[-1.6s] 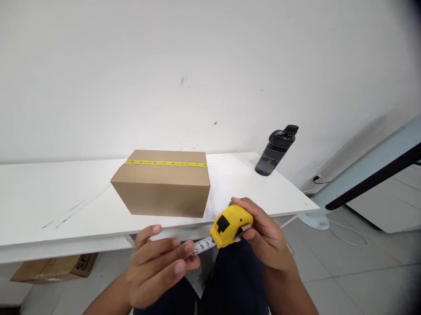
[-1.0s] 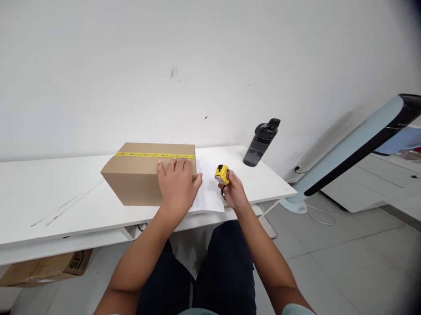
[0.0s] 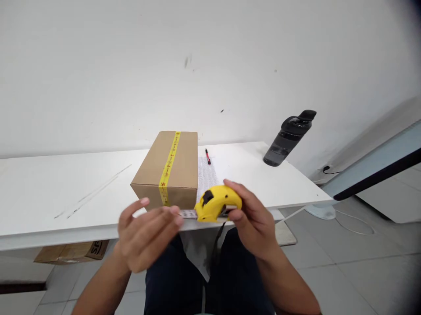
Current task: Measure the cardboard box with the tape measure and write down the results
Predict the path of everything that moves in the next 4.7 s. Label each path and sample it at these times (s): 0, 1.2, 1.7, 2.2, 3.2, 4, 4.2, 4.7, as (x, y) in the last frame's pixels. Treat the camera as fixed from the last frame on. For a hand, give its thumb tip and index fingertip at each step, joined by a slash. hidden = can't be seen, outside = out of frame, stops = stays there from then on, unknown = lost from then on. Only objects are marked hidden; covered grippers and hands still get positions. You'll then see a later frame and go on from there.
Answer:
cardboard box with yellow tape: (168, 171) (168, 171) (168, 171) (143, 162) (155, 165) stops
yellow tape measure: (217, 204) (247, 190) (232, 227) (211, 203) (188, 151) (186, 149) (211, 142) (206, 180)
left hand: (163, 218)/(174, 224) (96, 209)/(83, 207) (217, 252)/(227, 263) (115, 166)/(115, 170) (89, 192)/(92, 186) (127, 183)/(122, 172) (97, 196)/(96, 193) (191, 233)/(180, 212)
right hand: (231, 210)/(223, 180) (244, 195)/(259, 171) (225, 234)/(245, 209) (207, 205)/(208, 198) (185, 161)/(195, 145) (186, 153)/(189, 141) (207, 149)/(211, 138) (210, 181)/(208, 175)

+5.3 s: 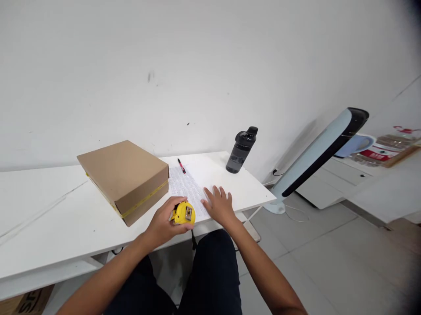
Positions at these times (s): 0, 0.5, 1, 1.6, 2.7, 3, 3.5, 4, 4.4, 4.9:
yellow tape measure: (184, 214) (175, 187) (175, 193) stops
red and black pen: (182, 165) (182, 165) (174, 169) (192, 170) (190, 167) (189, 167) (189, 166) (188, 166) stops
sheet of paper with handwriting: (187, 187) (183, 216) (186, 217) (190, 221) stops
left hand: (191, 224)/(186, 199) (179, 187)/(176, 182) (183, 194)/(181, 186) stops
right hand: (201, 200)/(201, 191) (194, 199)/(189, 197) (179, 170)/(180, 166) (186, 169)/(185, 169) (185, 172)/(187, 175) stops

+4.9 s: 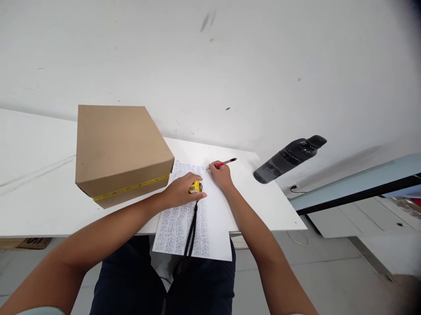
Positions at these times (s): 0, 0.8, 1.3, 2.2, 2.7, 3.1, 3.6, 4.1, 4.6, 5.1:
cardboard box with yellow tape: (120, 154) (120, 154) (114, 163) (95, 206) stops
yellow tape measure: (196, 186) (187, 220) (132, 137) (194, 183) (177, 185) (175, 191) (181, 197) (151, 167) (131, 102) (115, 119)
red and black pen: (223, 164) (198, 177) stops
left hand: (204, 195)/(202, 182) (192, 231)/(195, 223) (128, 165)/(119, 125) outside outside/(19, 219) outside/(13, 226) outside (61, 278)/(57, 293) (88, 285)/(96, 282) (88, 270)/(110, 249)
right hand: (210, 165)/(210, 168) (211, 165)/(211, 156) (122, 135)/(135, 125) (193, 194)/(201, 156) (183, 186)/(166, 182) (181, 196)/(164, 200) (184, 196)/(167, 202) (153, 177)/(135, 188) (145, 118)/(138, 121) (136, 130)/(132, 133)

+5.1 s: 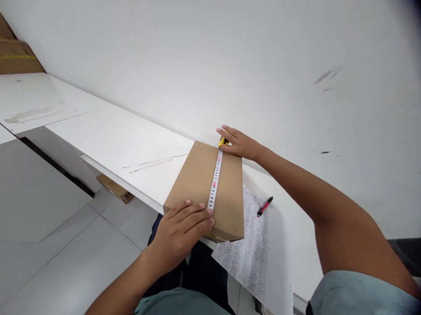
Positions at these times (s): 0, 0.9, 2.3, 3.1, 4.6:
cardboard box with yellow tape: (208, 190) (208, 190) (208, 190) (218, 190) (209, 179)
yellow tape measure: (224, 141) (216, 139) (310, 277) (214, 295) (200, 295)
right hand: (225, 146)/(220, 148) (224, 144)/(222, 150) (294, 273)/(314, 259) (196, 305)/(225, 258) (193, 312)/(201, 264)

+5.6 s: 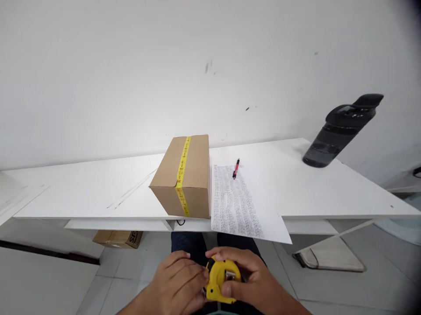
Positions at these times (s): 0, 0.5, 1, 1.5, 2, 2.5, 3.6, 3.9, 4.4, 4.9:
yellow tape measure: (222, 281) (312, 185) (352, 163) (219, 163) (219, 162) (219, 163) (251, 277) (241, 266) (278, 205) (254, 193)
red and black pen: (236, 169) (236, 169) (236, 169) (236, 169) (236, 169) (236, 169) (236, 169) (236, 169) (234, 168) (255, 156)
left hand: (204, 290)/(207, 276) (100, 192)/(99, 188) (77, 185)/(75, 182) (149, 180)/(161, 164) stops
right hand: (220, 288)/(213, 258) (307, 191)/(329, 173) unknown

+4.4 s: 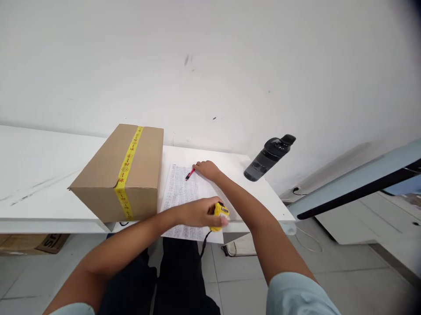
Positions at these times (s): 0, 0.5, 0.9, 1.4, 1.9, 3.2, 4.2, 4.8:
yellow tape measure: (219, 215) (203, 199) stops
red and black pen: (191, 172) (210, 164) (210, 159) stops
left hand: (228, 231)/(219, 217) (211, 208)/(204, 199) (210, 208)/(203, 199) (210, 210)/(204, 200) (210, 212)/(204, 201) (212, 209)/(205, 198) stops

